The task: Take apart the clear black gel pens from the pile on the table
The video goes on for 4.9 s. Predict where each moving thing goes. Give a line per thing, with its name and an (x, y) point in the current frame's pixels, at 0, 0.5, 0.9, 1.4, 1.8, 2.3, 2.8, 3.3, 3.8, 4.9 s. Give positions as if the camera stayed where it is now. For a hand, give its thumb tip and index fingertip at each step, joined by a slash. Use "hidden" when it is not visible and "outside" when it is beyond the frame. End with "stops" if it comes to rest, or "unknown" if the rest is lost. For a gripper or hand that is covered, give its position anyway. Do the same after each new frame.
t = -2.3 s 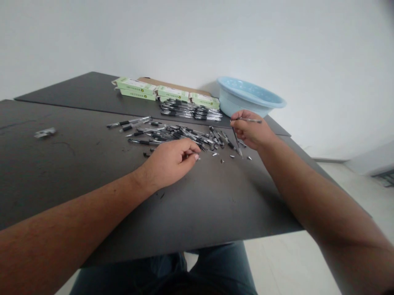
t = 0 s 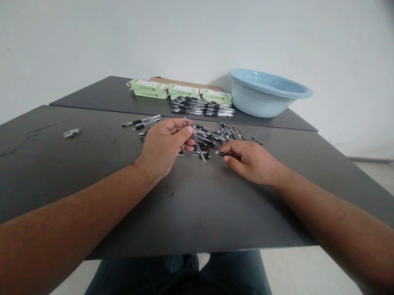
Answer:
clear pen barrel with black grip: (229, 157) (229, 158) (229, 159) (229, 158) (229, 157) (229, 154) (226, 158) (225, 158) (221, 156) (220, 158)
thin black ink refill: (196, 141) (197, 138) (199, 139) (199, 139) (199, 137) (209, 143) hidden hidden hidden hidden
left hand: (194, 131)/(193, 126) (188, 124)/(184, 123) (188, 123)/(184, 122) (188, 123)/(183, 121) (189, 122)/(184, 122) (202, 138)/(198, 136) (212, 159)/(210, 152) (206, 159)/(207, 159) stops

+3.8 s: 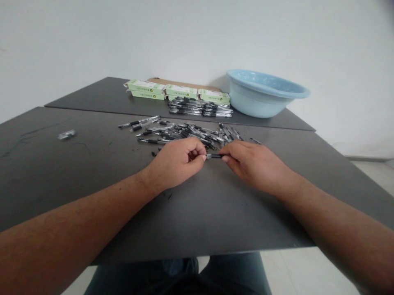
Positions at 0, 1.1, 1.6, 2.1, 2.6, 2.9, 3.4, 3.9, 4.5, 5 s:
clear pen barrel with black grip: (219, 157) (218, 159) (217, 161) (217, 162) (217, 161) (225, 156) (274, 141) (256, 143) (250, 144) (247, 147)
left hand: (202, 158)/(203, 159) (202, 160)/(203, 161) (202, 161)/(204, 162) (202, 162)/(204, 163) (202, 161)/(202, 162) (203, 160)/(204, 154) (201, 159)/(204, 150) (202, 159)/(204, 151) (202, 161)/(204, 156) (203, 162)/(205, 157)
right hand: (226, 159)/(220, 154) (222, 162)/(220, 161) (222, 163)/(221, 163) (220, 165)/(219, 163) (218, 166)/(217, 163) (220, 164)/(219, 158) (270, 154)/(268, 150) (254, 155)/(253, 153) (247, 150)/(249, 150) (250, 155)/(249, 156)

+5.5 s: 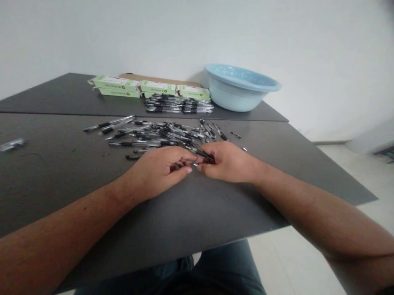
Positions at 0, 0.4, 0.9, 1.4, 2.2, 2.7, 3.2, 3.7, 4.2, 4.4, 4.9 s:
clear pen barrel with black grip: (205, 155) (203, 156) (206, 153) (201, 157) (201, 159) (198, 158) (204, 159) (198, 159) (203, 161) (203, 160) (203, 155)
small silver pen tip: (195, 165) (193, 167) (185, 151) (188, 156) (188, 160) (188, 159) (189, 159) (189, 160) (189, 161) hidden hidden
left hand: (188, 168)/(197, 161) (188, 168)/(190, 168) (185, 153)/(181, 149) (186, 159)/(186, 156) (186, 161)/(188, 158) (185, 160)/(187, 159) (185, 161)/(187, 161) (185, 162)/(188, 161) (186, 163)/(189, 162) (185, 163)/(188, 161) (184, 159)/(185, 158)
right hand: (201, 167)/(207, 167) (196, 168)/(198, 168) (208, 154)/(203, 159) (205, 160)/(199, 163) (204, 163)/(197, 163) (203, 161)/(197, 161) (203, 164)/(200, 158) (202, 162)/(202, 165) (202, 166)/(200, 160) (201, 165)/(197, 162) (205, 160)/(202, 153)

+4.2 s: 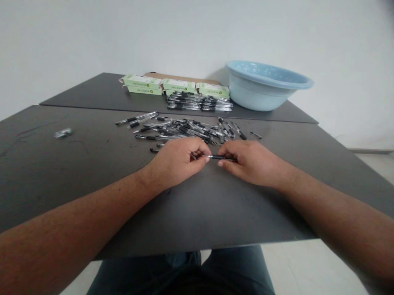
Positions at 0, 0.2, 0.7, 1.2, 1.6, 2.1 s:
right hand: (220, 163)/(218, 157) (220, 162)/(215, 158) (225, 157)/(222, 150) (224, 156)/(221, 154) (224, 157)/(220, 151) (224, 157)/(221, 157)

